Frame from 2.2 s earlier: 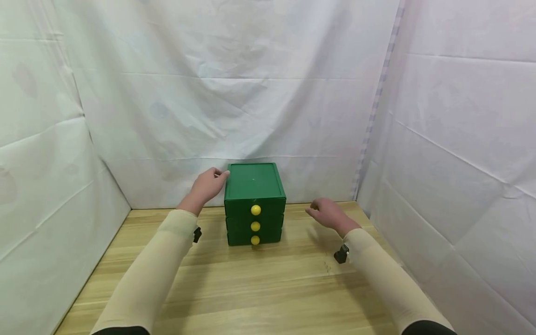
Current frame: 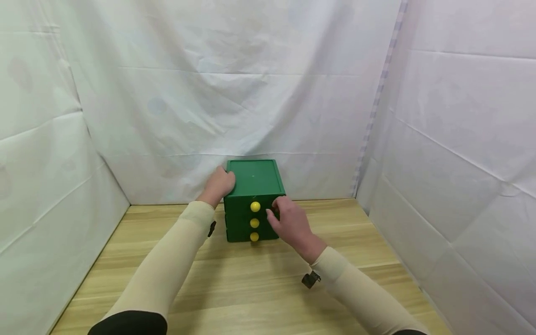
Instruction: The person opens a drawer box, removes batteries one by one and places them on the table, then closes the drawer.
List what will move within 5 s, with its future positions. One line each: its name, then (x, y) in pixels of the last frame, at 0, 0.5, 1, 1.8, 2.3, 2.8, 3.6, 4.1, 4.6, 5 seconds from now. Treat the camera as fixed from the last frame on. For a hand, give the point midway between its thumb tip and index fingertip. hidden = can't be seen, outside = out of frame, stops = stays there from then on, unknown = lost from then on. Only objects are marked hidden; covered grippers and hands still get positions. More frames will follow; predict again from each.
green drawer with yellow knob: (255, 203) (255, 203) (254, 203) (254, 204) (253, 207) (254, 210) (253, 216) (253, 218) (254, 220) (255, 222)
right hand: (270, 212) (257, 210) (252, 211) (252, 210) (253, 214) (253, 219) (253, 227) (254, 230) (254, 236) (254, 238)

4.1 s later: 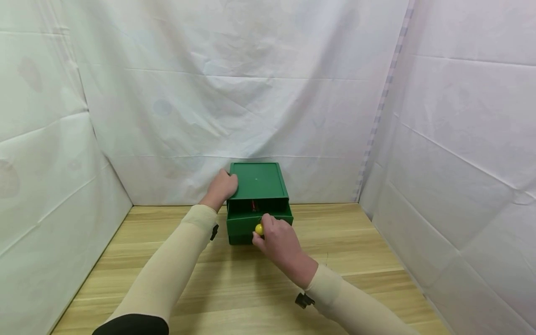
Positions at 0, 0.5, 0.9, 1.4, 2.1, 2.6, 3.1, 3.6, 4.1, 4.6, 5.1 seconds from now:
right hand: (257, 233) (258, 239) (258, 241) (259, 245) (258, 249) (257, 250) (259, 233) (256, 210) (254, 215) (255, 219) (256, 223)

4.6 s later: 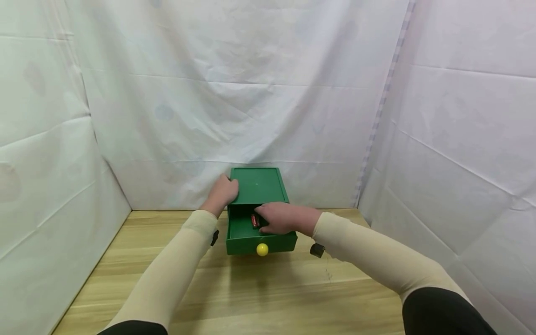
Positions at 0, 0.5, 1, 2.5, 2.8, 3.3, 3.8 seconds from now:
dark battery: (258, 221) (258, 221) (257, 221) (260, 222) (261, 220) (263, 212) (268, 201)
right hand: (256, 223) (257, 227) (258, 227) (259, 228) (258, 225) (260, 215) (266, 204)

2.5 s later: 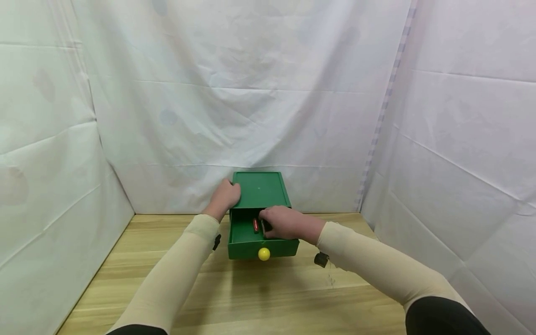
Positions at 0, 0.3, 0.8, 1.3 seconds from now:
dark battery: (263, 226) (263, 224) (265, 216) (271, 205)
right hand: (262, 232) (260, 229) (263, 219) (268, 208)

